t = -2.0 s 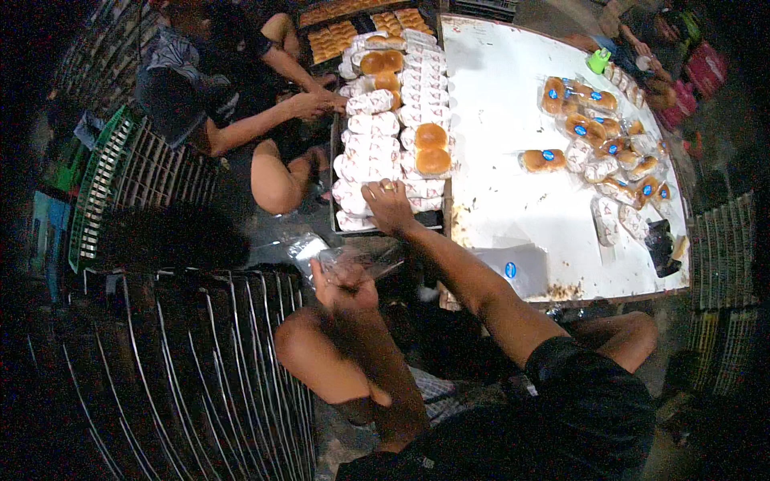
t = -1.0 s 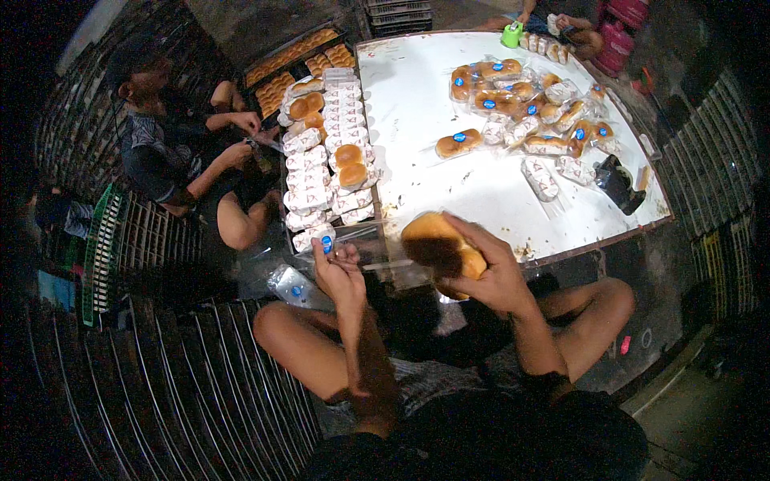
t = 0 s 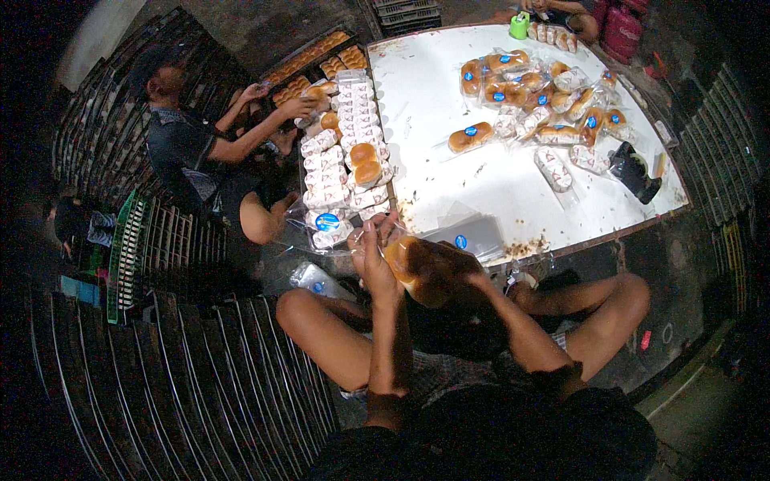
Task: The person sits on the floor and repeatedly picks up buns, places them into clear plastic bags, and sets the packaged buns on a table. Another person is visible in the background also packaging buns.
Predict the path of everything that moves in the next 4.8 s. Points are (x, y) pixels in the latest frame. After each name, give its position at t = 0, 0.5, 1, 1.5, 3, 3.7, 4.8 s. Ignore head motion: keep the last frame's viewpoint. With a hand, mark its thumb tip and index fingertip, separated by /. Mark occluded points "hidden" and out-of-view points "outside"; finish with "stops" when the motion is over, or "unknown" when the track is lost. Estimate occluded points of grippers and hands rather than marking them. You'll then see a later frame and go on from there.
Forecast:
double bun on paper liner: (421, 269) (431, 265) (434, 264) (446, 263) (393, 223) (502, 194) hidden
clear plastic bag with blue label: (339, 230) (354, 209) (353, 225) (364, 227) (382, 215) (503, 188) hidden
left hand: (366, 225)/(368, 224) (412, 235)/(397, 222) (413, 245)/(408, 224) (419, 234)/(414, 226) (411, 243)/(426, 233) (459, 245)/(472, 243) (452, 255)/(423, 246)
right hand: (438, 273)/(431, 249) (436, 264)/(432, 243) (437, 268)/(432, 250) (444, 259)/(446, 233) (432, 273)/(440, 239) (507, 155)/(508, 152) (468, 244)/(470, 230)

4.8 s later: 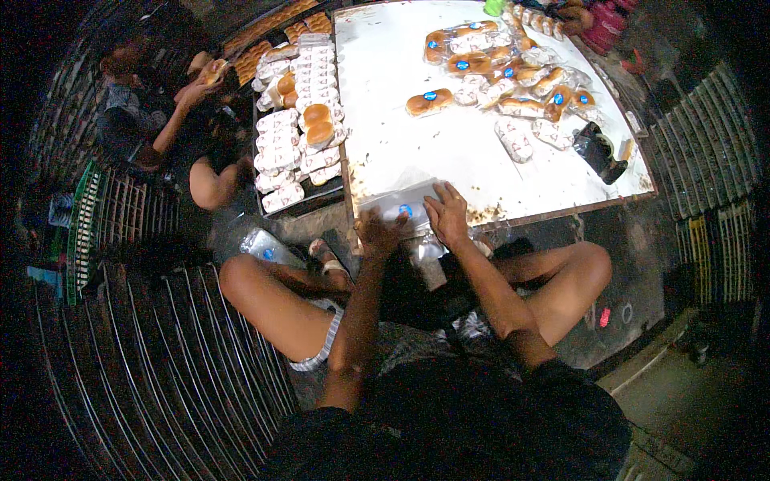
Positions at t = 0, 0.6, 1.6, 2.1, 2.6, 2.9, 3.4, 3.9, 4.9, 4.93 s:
double bun on paper liner: (318, 125) (318, 125) (318, 125) (318, 125) (322, 172) (325, 169) (387, 182) (388, 229) (399, 226) (400, 225)
clear plastic bag with blue label: (401, 210) (410, 222) (346, 197) (308, 229) (319, 219) (307, 243) (312, 218) (325, 211) (328, 183) (327, 182)
left hand: (409, 219)/(380, 209) (410, 225)/(396, 215) (332, 190)/(340, 192) (274, 218)/(286, 221) (294, 226)/(301, 221) (268, 246)/(275, 252) (291, 217)/(299, 223) (281, 210)/(299, 211) (372, 193)/(367, 190) (369, 194)/(362, 191)
right hand: (426, 209)/(428, 194) (432, 232)/(449, 254) (374, 204)/(385, 225) (322, 144)/(344, 141) (330, 167)/(356, 139) (323, 182)/(339, 163) (390, 192)/(399, 152) (395, 233)/(391, 214) (398, 235)/(403, 201) (396, 235)/(402, 200)

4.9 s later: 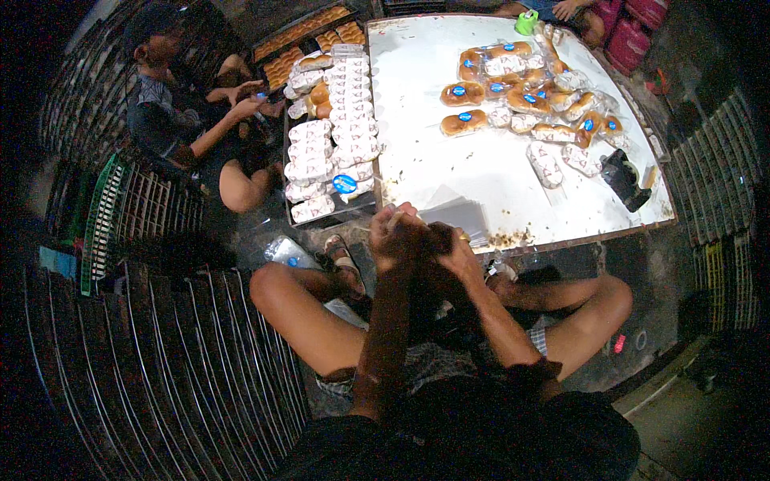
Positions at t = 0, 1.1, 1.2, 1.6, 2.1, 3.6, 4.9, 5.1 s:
double bun on paper liner: (431, 247) (406, 234) (410, 233) (410, 224) (400, 217) hidden hidden hidden
clear plastic bag with blue label: (359, 198) (354, 199) (357, 198) (370, 189) (381, 200) hidden hidden hidden
clear plastic bag with blue label: hidden hidden hidden hidden hidden (427, 230) (387, 239) (350, 228)
left hand: (401, 213)/(393, 210) (403, 215)/(405, 217) (405, 217)/(406, 220) (399, 231)/(402, 224) (398, 214)/(411, 209) (396, 224)/(398, 229) (347, 207)/(360, 216) (310, 229)/(321, 236)
right hand: (426, 256)/(433, 222) (412, 258)/(422, 221) (418, 256)/(425, 221) (429, 251)/(434, 216) (437, 245)/(446, 227) (446, 233)/(445, 219) (409, 235)/(422, 258) (385, 189)/(395, 207)

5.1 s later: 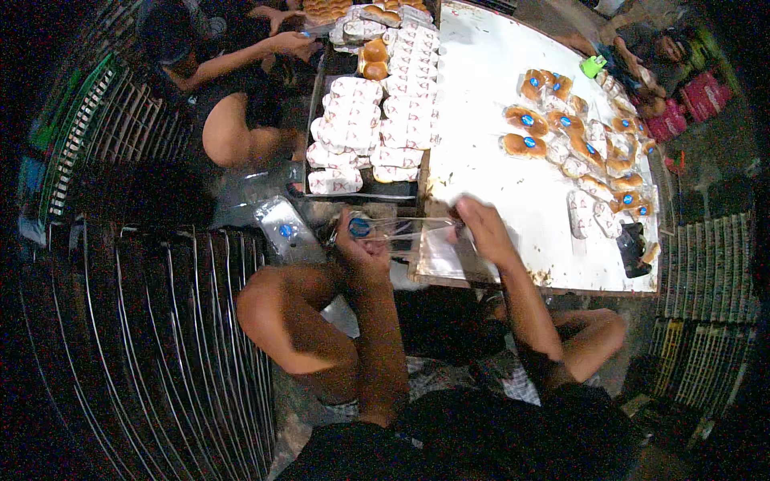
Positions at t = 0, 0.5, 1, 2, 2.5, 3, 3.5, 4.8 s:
double bun on paper liner: hidden (427, 140) (537, 260) (491, 284) (489, 287) (487, 296) (498, 278) (491, 280)
clear plastic bag with blue label: (397, 228) (366, 212) (413, 229) (428, 212) (441, 208) (471, 212) (476, 194) (481, 204)
left hand: (341, 212)/(352, 224) (340, 231)/(347, 233) (359, 206)/(385, 217) (438, 217)/(458, 215) (463, 221)/(468, 225) (483, 230)/(476, 237) (467, 238)/(472, 225) (488, 250)/(484, 230)
right hand: (459, 201)/(455, 221) (429, 135)/(429, 132) (543, 279)/(558, 226) (498, 298)/(505, 258) (492, 300)/(499, 260) (488, 311)/(491, 268) (498, 287)/(505, 255) (488, 294)/(503, 265)

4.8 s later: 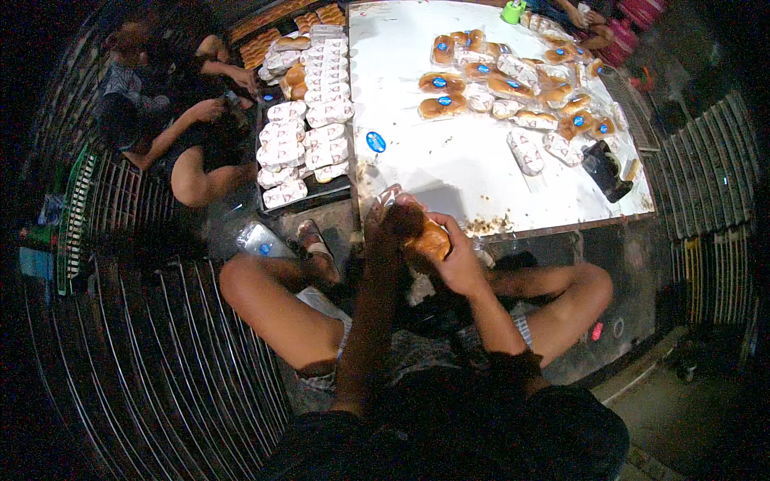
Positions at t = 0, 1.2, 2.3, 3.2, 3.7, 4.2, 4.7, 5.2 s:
double bun on paper liner: (420, 234) (379, 206) hidden hidden hidden hidden hidden hidden
clear plastic bag with blue label: (383, 167) (366, 192) hidden hidden hidden hidden hidden hidden
double bun on paper liner: hidden hidden hidden (320, 153) (321, 154) (339, 163) (413, 193) (420, 232)
clear plastic bag with blue label: hidden hidden (407, 214) (390, 213) (322, 222) (315, 215) (333, 214) (332, 211)
left hand: (398, 205)/(400, 191) (385, 211)/(401, 198) (390, 207)/(385, 212) (381, 196)/(391, 203) (287, 219)/(300, 226) (296, 230)/(301, 233) (300, 212)/(322, 215) (309, 202)/(323, 200)
right hand: (418, 248)/(430, 218) (412, 239)/(423, 217) (433, 210)/(433, 196) (411, 209)/(413, 230) (337, 173)/(338, 148) (348, 148)/(346, 147) (423, 224)/(438, 164) (426, 246)/(423, 209)

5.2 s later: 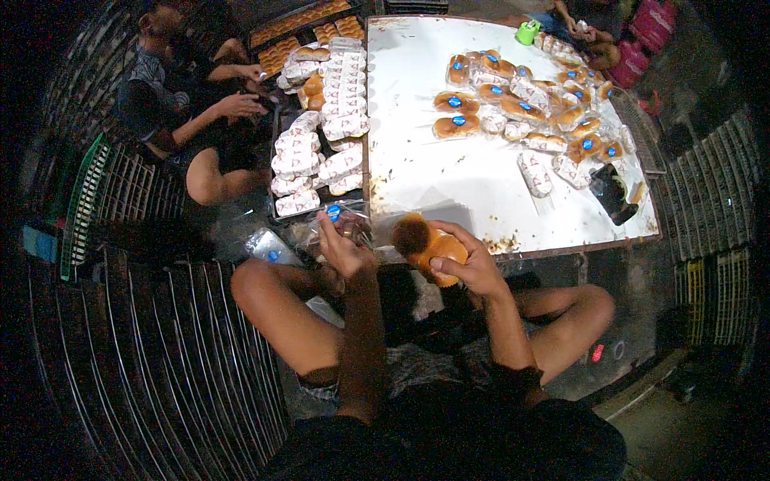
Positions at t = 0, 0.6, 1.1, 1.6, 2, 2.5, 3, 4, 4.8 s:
double bun on paper liner: (430, 249) (421, 249) (406, 226) (392, 217) (381, 212) hidden hidden hidden hidden
clear plastic bag with blue label: (343, 225) (377, 195) (386, 196) (375, 198) (379, 202) hidden hidden hidden hidden
clear plastic bag with blue label: hidden hidden hidden hidden hidden hidden (418, 233) (412, 237) (315, 239)
left hand: (321, 214)/(334, 213) (391, 230)/(397, 215) (399, 215)/(403, 210) (373, 217)/(392, 204) (391, 217)/(406, 215) (437, 220)/(446, 228) (383, 221)/(390, 224) (393, 213)/(405, 223) (289, 243)/(300, 239)
right hand: (434, 263)/(432, 227) (420, 260)/(426, 234) (416, 257)/(432, 223) (421, 249)/(431, 230) (408, 243)/(426, 224) (512, 158)/(510, 163) (438, 235)/(439, 216) (420, 231)/(424, 252) (336, 175)/(339, 155)

